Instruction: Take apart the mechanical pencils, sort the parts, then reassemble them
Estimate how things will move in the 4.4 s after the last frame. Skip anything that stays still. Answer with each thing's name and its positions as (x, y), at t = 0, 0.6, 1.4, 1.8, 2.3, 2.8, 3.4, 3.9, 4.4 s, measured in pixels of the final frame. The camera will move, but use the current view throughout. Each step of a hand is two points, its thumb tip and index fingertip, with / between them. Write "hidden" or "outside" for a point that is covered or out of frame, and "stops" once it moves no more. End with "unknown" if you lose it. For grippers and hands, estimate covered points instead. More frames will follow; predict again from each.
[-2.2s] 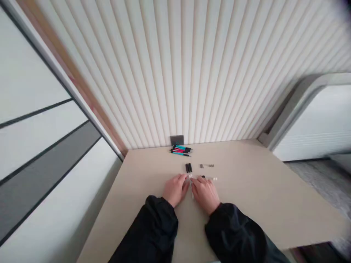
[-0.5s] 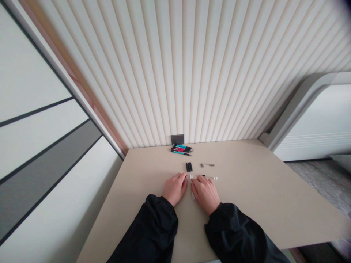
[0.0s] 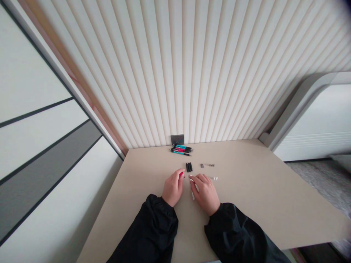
red pencil barrel: (182, 174) (185, 176) (192, 174) (197, 172) (209, 179) (209, 182) stops
left hand: (182, 176)/(185, 171) (184, 178)/(184, 176) (190, 180)/(190, 181) (189, 180)/(187, 181) (188, 179)/(188, 181) (189, 180)/(188, 183) (190, 180)/(189, 184) (191, 182)/(190, 183) (196, 191)/(198, 182)
right hand: (193, 182)/(189, 178) (192, 180)/(190, 177) (200, 172)/(199, 170) (203, 173)/(201, 170) (211, 168)/(210, 164) (206, 176)/(205, 171) (214, 192)/(210, 187) (214, 193)/(211, 189) (197, 194)/(194, 192)

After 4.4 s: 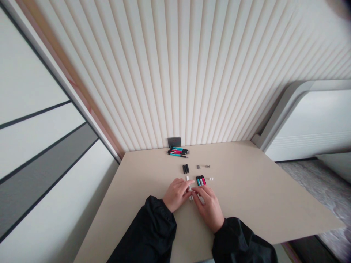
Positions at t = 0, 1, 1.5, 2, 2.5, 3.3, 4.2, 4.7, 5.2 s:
blue pencil barrel: (177, 155) (177, 155) (177, 155) (177, 155) (177, 155) (177, 155) (177, 155) (176, 157) (176, 162)
left hand: (193, 191)/(195, 182) (188, 184)/(188, 186) (181, 185)/(182, 187) (180, 187)/(181, 189) (181, 187)/(182, 189) (182, 187)/(183, 189) (177, 163)/(180, 161) (179, 162)/(184, 157) (178, 162)/(178, 163)
right hand: (194, 194)/(191, 193) (221, 177)/(217, 176) (219, 181)/(216, 182) (217, 179)/(213, 177) (215, 179)/(211, 177) (209, 179)/(208, 177) (211, 178)/(208, 175) (216, 173)/(212, 175) (217, 173)/(214, 175)

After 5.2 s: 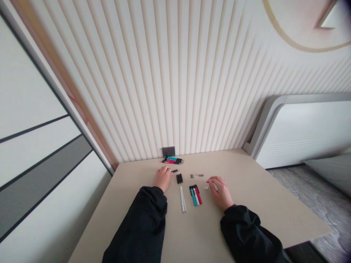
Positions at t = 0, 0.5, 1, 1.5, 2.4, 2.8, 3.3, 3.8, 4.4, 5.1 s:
blue pencil barrel: (171, 172) (171, 193) (173, 197) stops
black pencil grip: (175, 171) (176, 193) (177, 196) (176, 196) (176, 198) (177, 199) (177, 197) stops
silver pencil tip: hidden hidden hidden hidden hidden hidden (182, 197) (182, 197) (189, 187) hidden
left hand: (172, 172)/(173, 173) (170, 196)/(173, 192) (175, 199)/(174, 197) (174, 198)/(174, 196) (174, 200)/(175, 196) (175, 201)/(176, 198) (174, 200)/(175, 197) stops
right hand: (210, 182)/(207, 184) (181, 194)/(179, 192) (180, 196)/(180, 200) (181, 197)/(178, 197) (180, 198)/(181, 200) (180, 198)/(180, 201) (180, 199)/(180, 198) (180, 199)/(180, 199) (190, 188)/(187, 187) (208, 176)/(205, 175)

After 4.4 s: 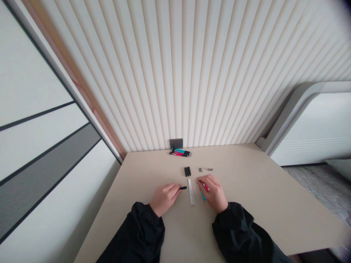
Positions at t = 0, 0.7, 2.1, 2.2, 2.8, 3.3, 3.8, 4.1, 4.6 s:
black pencil grip: (183, 188) (184, 189) (183, 188) (187, 185) (190, 188) stops
silver pencil tip: (199, 180) hidden (214, 170) stops
right hand: (200, 182)/(196, 181) (218, 170)/(214, 169) (188, 186)/(188, 190) (191, 185)/(191, 188) (194, 186)/(192, 190) (194, 188)/(191, 188) (193, 189)/(193, 183) (193, 188)/(194, 186) (193, 189)/(191, 188)

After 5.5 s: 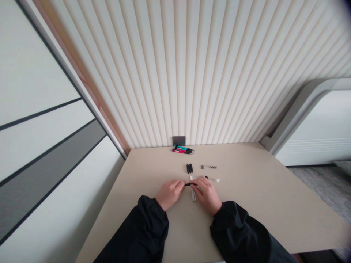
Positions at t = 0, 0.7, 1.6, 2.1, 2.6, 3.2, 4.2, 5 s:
black pencil grip: (189, 184) (197, 179) (196, 169) (197, 165) (193, 168) (193, 168) (194, 167) (197, 167)
left hand: (184, 187)/(184, 186) (175, 182)/(180, 180) (173, 181)/(177, 180) (173, 181)/(176, 181) (173, 182)/(177, 181) (174, 181)/(177, 181) (174, 180)/(177, 180) (178, 183)/(182, 181)
right hand: (193, 186)/(189, 185) (199, 181)/(196, 179) (196, 169)/(194, 165) (198, 165)/(197, 161) (195, 167)/(194, 165) (196, 171)/(194, 167) (197, 171)/(196, 173) (189, 179)/(188, 181)

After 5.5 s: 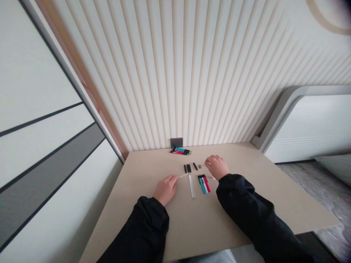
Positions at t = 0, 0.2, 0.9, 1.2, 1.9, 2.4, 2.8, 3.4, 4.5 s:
right hand: (206, 162)/(207, 164) (205, 162)/(205, 163) (208, 163)/(206, 162) (208, 167)/(204, 163) (208, 166)/(206, 167) (202, 168)/(202, 166) (199, 170)/(196, 164) (196, 169)/(196, 169) (203, 173)/(199, 171)

